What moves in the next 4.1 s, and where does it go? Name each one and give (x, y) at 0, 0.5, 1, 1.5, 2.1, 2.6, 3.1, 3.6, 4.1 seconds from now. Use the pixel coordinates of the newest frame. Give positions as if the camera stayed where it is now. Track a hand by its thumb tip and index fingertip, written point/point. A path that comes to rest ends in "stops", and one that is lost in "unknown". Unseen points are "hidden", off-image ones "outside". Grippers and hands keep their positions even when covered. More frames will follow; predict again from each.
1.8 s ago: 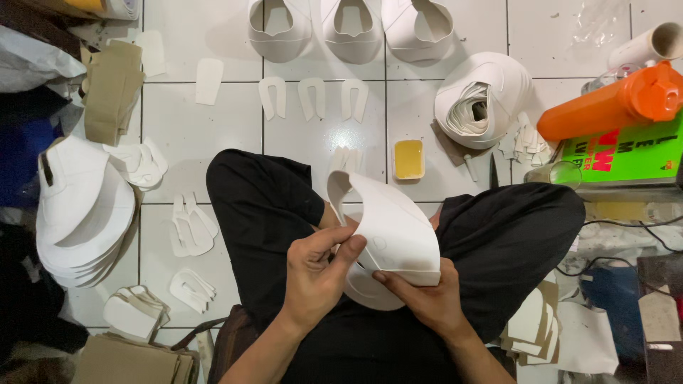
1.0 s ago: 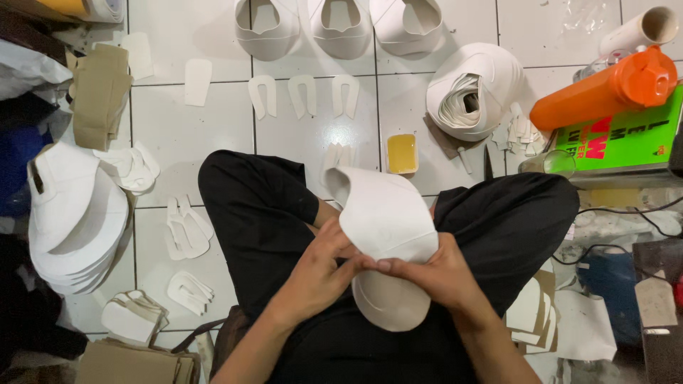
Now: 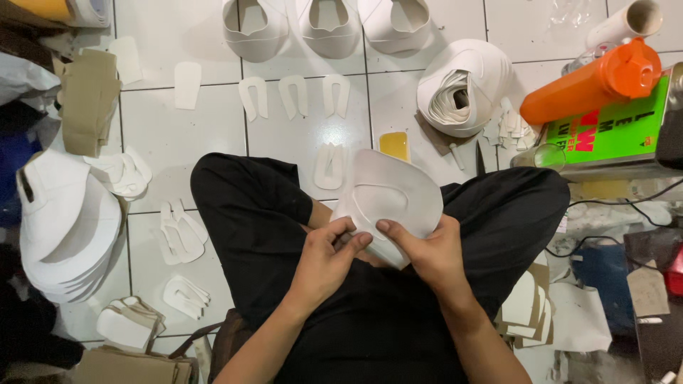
white shoe upper: (388, 207) (393, 209) (392, 205) (400, 198) (374, 215) (367, 227) (367, 231) (374, 228) (365, 242)
left hand: (376, 241)/(362, 251) (372, 246)/(363, 251) (363, 250)/(362, 259) (366, 259)/(365, 262) (352, 247)/(335, 195) (375, 240)/(371, 222) (375, 251)/(363, 221) (392, 258)/(366, 240) (365, 272)/(357, 228)
right hand: (374, 230)/(391, 220) (365, 236)/(389, 223) (365, 229)/(391, 216) (373, 216)/(398, 206) (375, 260)/(379, 215) (371, 253)/(378, 235) (367, 249)/(374, 237) (375, 251)/(387, 242) (384, 268)/(378, 241)

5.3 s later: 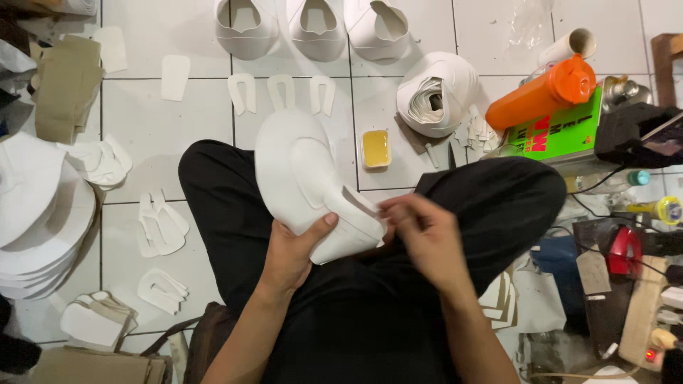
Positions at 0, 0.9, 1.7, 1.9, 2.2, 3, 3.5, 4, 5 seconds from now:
white shoe upper: (312, 190) (234, 254) (199, 276) (250, 273) (237, 233) (287, 212) (383, 211) (342, 210) (379, 142)
left hand: (337, 222)/(323, 192) (265, 282)/(260, 264) (214, 349)/(168, 307) (243, 336)/(221, 270) (242, 290)/(219, 240) (299, 241)/(267, 200) (380, 210)/(370, 195) (351, 224)/(345, 190) (305, 138)/(336, 140)
right hand: (392, 212)/(379, 210) (306, 298)/(314, 299) (394, 212)/(381, 229) (340, 220)/(339, 218) (361, 194)/(365, 194) (440, 157)/(455, 157) (404, 208)/(392, 189) (348, 234)/(354, 217) (409, 122)/(411, 114)

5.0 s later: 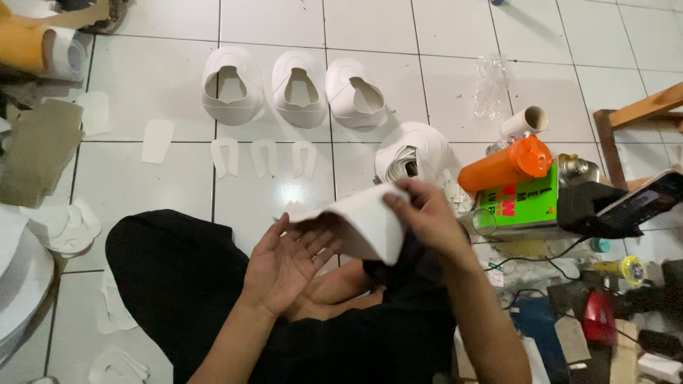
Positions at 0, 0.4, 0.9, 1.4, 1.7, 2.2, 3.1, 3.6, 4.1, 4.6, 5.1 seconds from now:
white shoe upper: (361, 222) (471, 80) (463, 107) stops
white shoe upper: (233, 86) (233, 86) (233, 86) (177, 92) (160, 262) (159, 273) (159, 273) (159, 273) (165, 267) (313, 288) (323, 296)
white U-shaped eyestay piece: (224, 156) (224, 156) (224, 156) (224, 156) (224, 156) (224, 156) (227, 183) (318, 339) (349, 319) (358, 352) (353, 362)
left hand: (287, 221)/(318, 222) (261, 258)/(279, 252) (242, 151)/(228, 125) (149, 104)/(145, 101) (184, 351)/(181, 332) (227, 134)/(228, 129) (189, 182)/(204, 194) (232, 309)/(269, 285) (160, 243)/(114, 240) (309, 281)/(315, 295) (331, 307)/(318, 331)
right hand: (389, 202)/(390, 192) (479, 62)/(486, 60) (408, 174)/(406, 166) (371, 287)/(367, 280) (349, 289)/(340, 286) (347, 289)/(340, 286) (365, 275)/(360, 270) (313, 328)/(307, 314) (348, 315)/(346, 309) (363, 340)/(366, 348) (359, 347)/(366, 359)

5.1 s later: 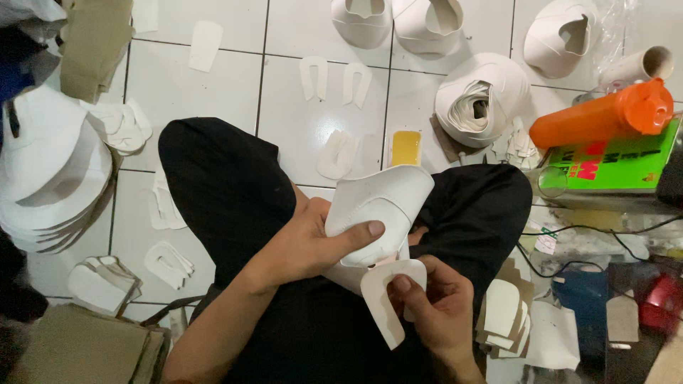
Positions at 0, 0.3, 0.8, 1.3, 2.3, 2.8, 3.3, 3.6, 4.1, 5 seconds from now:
white shoe upper: (374, 222) (382, 223) (384, 223) (375, 229) (369, 258) (383, 245) (384, 235) (380, 235) (376, 232) (372, 245)
white U-shaped eyestay piece: (391, 294) (392, 291) (390, 288) (386, 282) (414, 275) (418, 285) (419, 275) (422, 269) (406, 270) (397, 278)
left hand: (379, 235)/(361, 258) (386, 234)/(381, 245) (388, 238)/(387, 245) (388, 267)/(393, 220) (366, 260)/(378, 247) (383, 290)/(361, 288) (376, 284)/(358, 289) (380, 282)/(371, 281) (371, 284)/(373, 271) (382, 305)/(373, 276)
right hand: (399, 282)/(404, 294) (399, 278)/(398, 282) (399, 276)/(402, 288) (385, 274)/(387, 278) (403, 283)/(399, 271) (399, 286)/(404, 286) (406, 288)/(411, 281) (392, 278)/(408, 273) (387, 284)/(396, 275) (389, 294)/(403, 291)

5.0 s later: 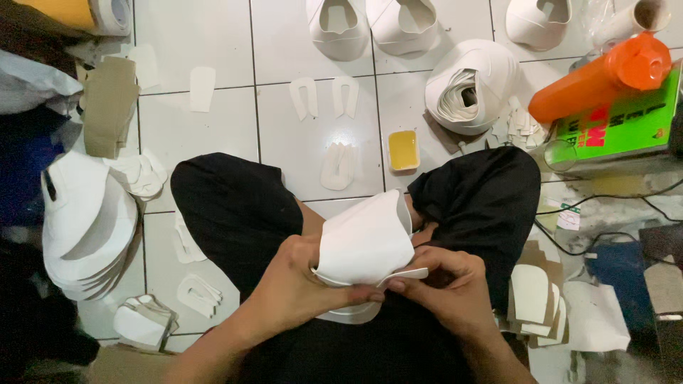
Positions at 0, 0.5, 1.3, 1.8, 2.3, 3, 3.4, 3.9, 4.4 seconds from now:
white U-shaped eyestay piece: (397, 276) (391, 282) (385, 279) (392, 274) (391, 268) (380, 262) (382, 257) (389, 270) (389, 266)
left hand: (378, 304)/(367, 277) (371, 310)/(351, 302) (372, 307)/(365, 289) (379, 292)/(376, 261) (388, 273)/(380, 262) (367, 250)/(376, 249) (369, 258)/(379, 261) (380, 280)/(376, 241) (376, 274)/(369, 260)
right hand: (391, 293)/(404, 288) (400, 295)/(426, 293) (403, 272)/(410, 268) (389, 263)/(392, 238) (383, 249)/(397, 216) (382, 275)/(380, 235) (376, 271)/(380, 229) (380, 261)/(382, 246) (406, 237)/(409, 242)

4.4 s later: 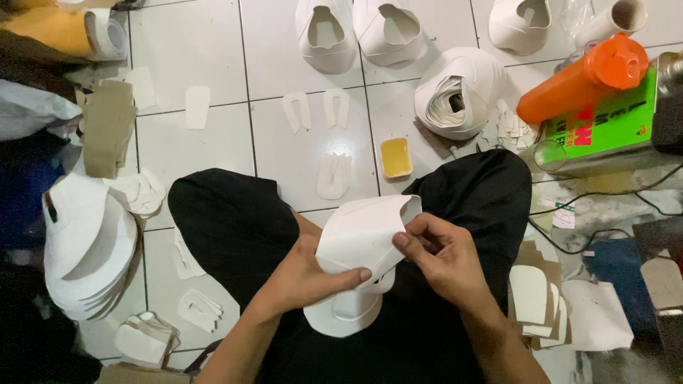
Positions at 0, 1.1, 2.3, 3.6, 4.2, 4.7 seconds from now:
white shoe upper: (359, 256) (348, 233) (342, 230) (352, 232) (345, 228) (345, 233)
white U-shaped eyestay piece: (382, 272) (388, 242) (373, 257) (382, 262) (378, 260) (376, 260)
left hand: (368, 280)/(362, 266) (351, 256)/(355, 238) (340, 255)/(354, 264) (365, 242)/(350, 268) (360, 234)/(346, 261) (372, 243)/(351, 234)
right hand: (398, 242)/(401, 247) (386, 252)/(383, 244) (393, 279)/(373, 256) (373, 249)/(379, 244) (372, 253)/(376, 246) (376, 256)/(378, 248)

